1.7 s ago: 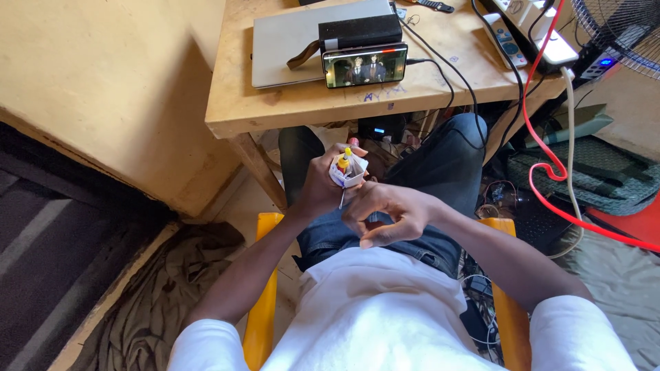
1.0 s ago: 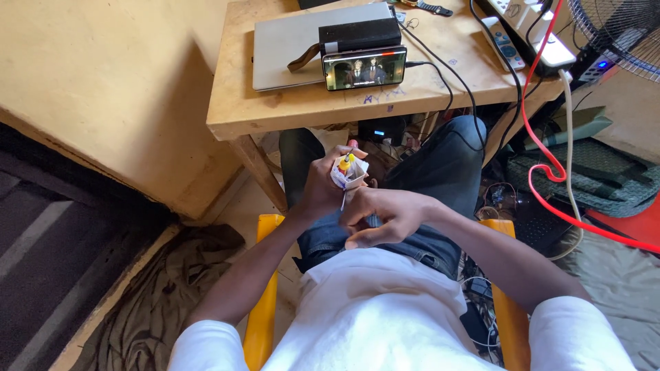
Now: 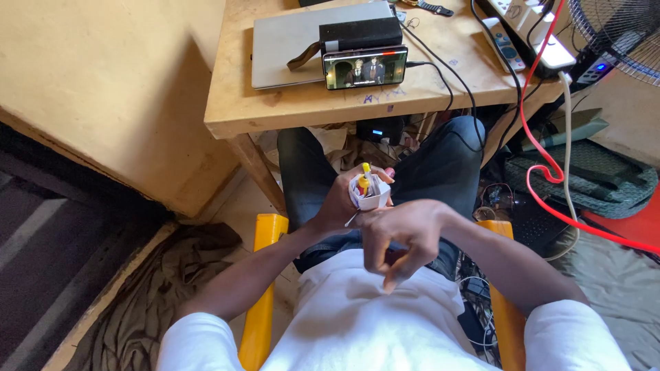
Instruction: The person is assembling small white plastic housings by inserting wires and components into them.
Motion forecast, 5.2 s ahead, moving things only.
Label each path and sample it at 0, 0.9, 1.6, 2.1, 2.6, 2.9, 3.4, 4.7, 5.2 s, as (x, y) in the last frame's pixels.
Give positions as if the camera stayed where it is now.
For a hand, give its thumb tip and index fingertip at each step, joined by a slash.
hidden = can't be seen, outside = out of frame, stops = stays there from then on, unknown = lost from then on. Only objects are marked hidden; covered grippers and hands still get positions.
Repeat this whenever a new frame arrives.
white plastic housing with yellow insert: (368, 192) (363, 182) (363, 182) (358, 183) stops
small yellow screwdriver: (366, 169) (371, 167) (377, 160) (367, 178) (368, 180) hidden hidden (367, 161) (364, 168)
left hand: (395, 211)/(390, 179) (385, 192)/(372, 167) (384, 189)/(369, 164) (378, 190)/(369, 164) (378, 193)/(370, 168) (382, 190)/(370, 168) (380, 192)/(369, 171) (378, 188)/(365, 166) (375, 187)/(363, 163)
right hand: (382, 297)/(408, 270) (368, 163)/(370, 157) (367, 164)/(366, 159) (364, 180)/(365, 180) (369, 179)/(368, 187) (373, 172)/(369, 180) (366, 178)/(365, 186) (356, 165)/(360, 165) (354, 175)/(359, 174)

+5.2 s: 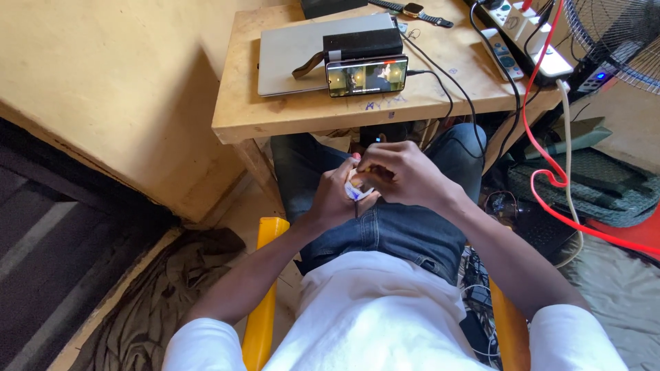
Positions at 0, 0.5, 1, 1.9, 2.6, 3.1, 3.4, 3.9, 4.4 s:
white plastic housing with yellow insert: (357, 185) (356, 185) (356, 186) (357, 186) (339, 177) (350, 176) (354, 181) (351, 177) (363, 191)
left hand: (377, 190)/(365, 166) (377, 188)/(364, 169) (376, 189)/(362, 171) (376, 192)/(365, 171) (364, 167)/(352, 170) (367, 184)/(358, 158) (372, 190)/(362, 165) (363, 182)/(360, 161) (377, 197)/(371, 167)
right hand: (356, 178)/(360, 176) (351, 168)/(347, 165) (356, 166)/(341, 164) (355, 166)/(349, 166) (331, 159)/(325, 158) (352, 172)/(356, 178) (360, 171)/(358, 177) (357, 172)/(357, 173) (359, 171)/(358, 171)

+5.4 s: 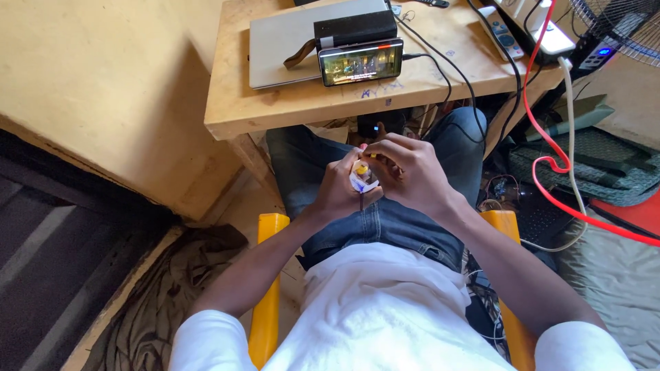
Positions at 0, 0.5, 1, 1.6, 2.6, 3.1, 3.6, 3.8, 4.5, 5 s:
right hand: (366, 161)/(360, 155) (365, 171)/(363, 168) (368, 165)/(362, 161) (367, 168)/(367, 166) (372, 153)/(365, 149) (367, 163)/(365, 166) (372, 165)/(365, 168) (378, 152)/(369, 154) (377, 159)/(364, 151) (376, 162)/(362, 159)

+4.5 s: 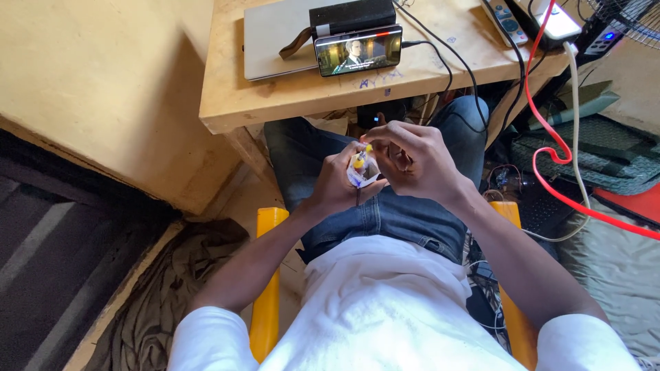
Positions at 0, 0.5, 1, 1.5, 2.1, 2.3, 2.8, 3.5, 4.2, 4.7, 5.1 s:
small yellow screwdriver: (368, 149) (369, 154) (368, 154) (372, 146) (376, 180) (376, 179) (363, 152) (363, 158) (364, 155) (370, 148) (368, 158)
left hand: (384, 182)/(369, 158) (383, 178)/(368, 151) (384, 183)/(372, 159) (388, 181)/(372, 158) (379, 187)/(373, 161) (379, 185)/(374, 160) (369, 171)/(362, 149) (373, 174)/(363, 149) (386, 181)/(369, 159) (385, 182)/(372, 161) (380, 180)/(368, 154)
right hand: (375, 151)/(362, 143) (375, 154)/(360, 151) (367, 160)/(353, 151) (373, 143)/(367, 138) (365, 183)/(365, 183) (366, 182)/(366, 181) (367, 169)/(359, 171) (362, 159)/(355, 156) (369, 154)/(357, 153) (370, 142)/(365, 140) (362, 157)/(354, 156)

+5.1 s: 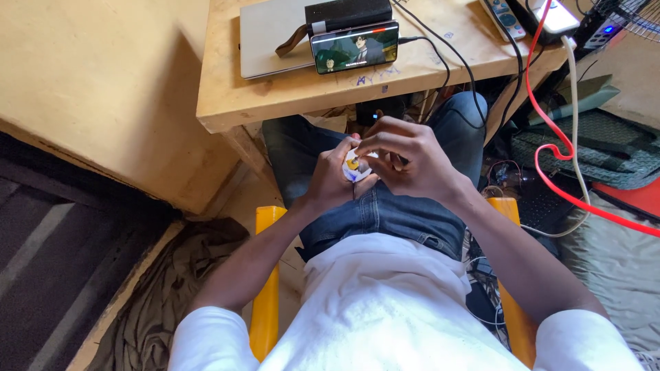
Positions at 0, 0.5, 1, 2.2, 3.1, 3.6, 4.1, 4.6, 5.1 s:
small yellow screwdriver: (365, 156) (363, 155) (363, 154) (361, 153) (365, 141) (363, 155) (359, 153) (365, 141) (358, 151)
right hand: (358, 154)/(351, 154) (361, 156)/(354, 158) (361, 153)/(349, 155) (359, 155)/(353, 158) (367, 139)/(362, 135) (363, 152)/(349, 154) (360, 151)/(348, 154) (369, 136)/(359, 135) (363, 149)/(351, 150)

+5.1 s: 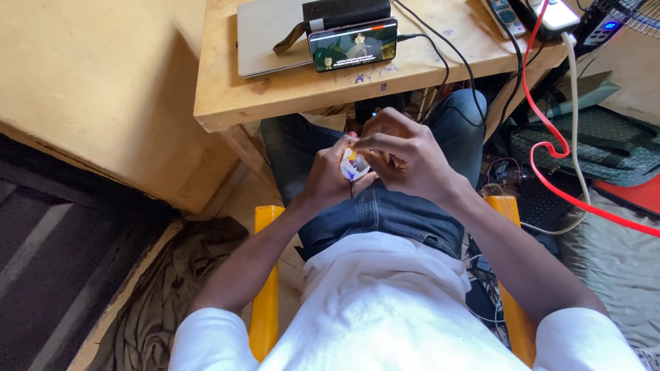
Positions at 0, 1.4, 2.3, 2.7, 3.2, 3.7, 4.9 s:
right hand: (362, 148)/(350, 149) (357, 152)/(348, 149) (359, 153)/(351, 156) (358, 154)/(352, 152) (356, 155)/(346, 147) (365, 143)/(357, 136) (358, 156)/(346, 146)

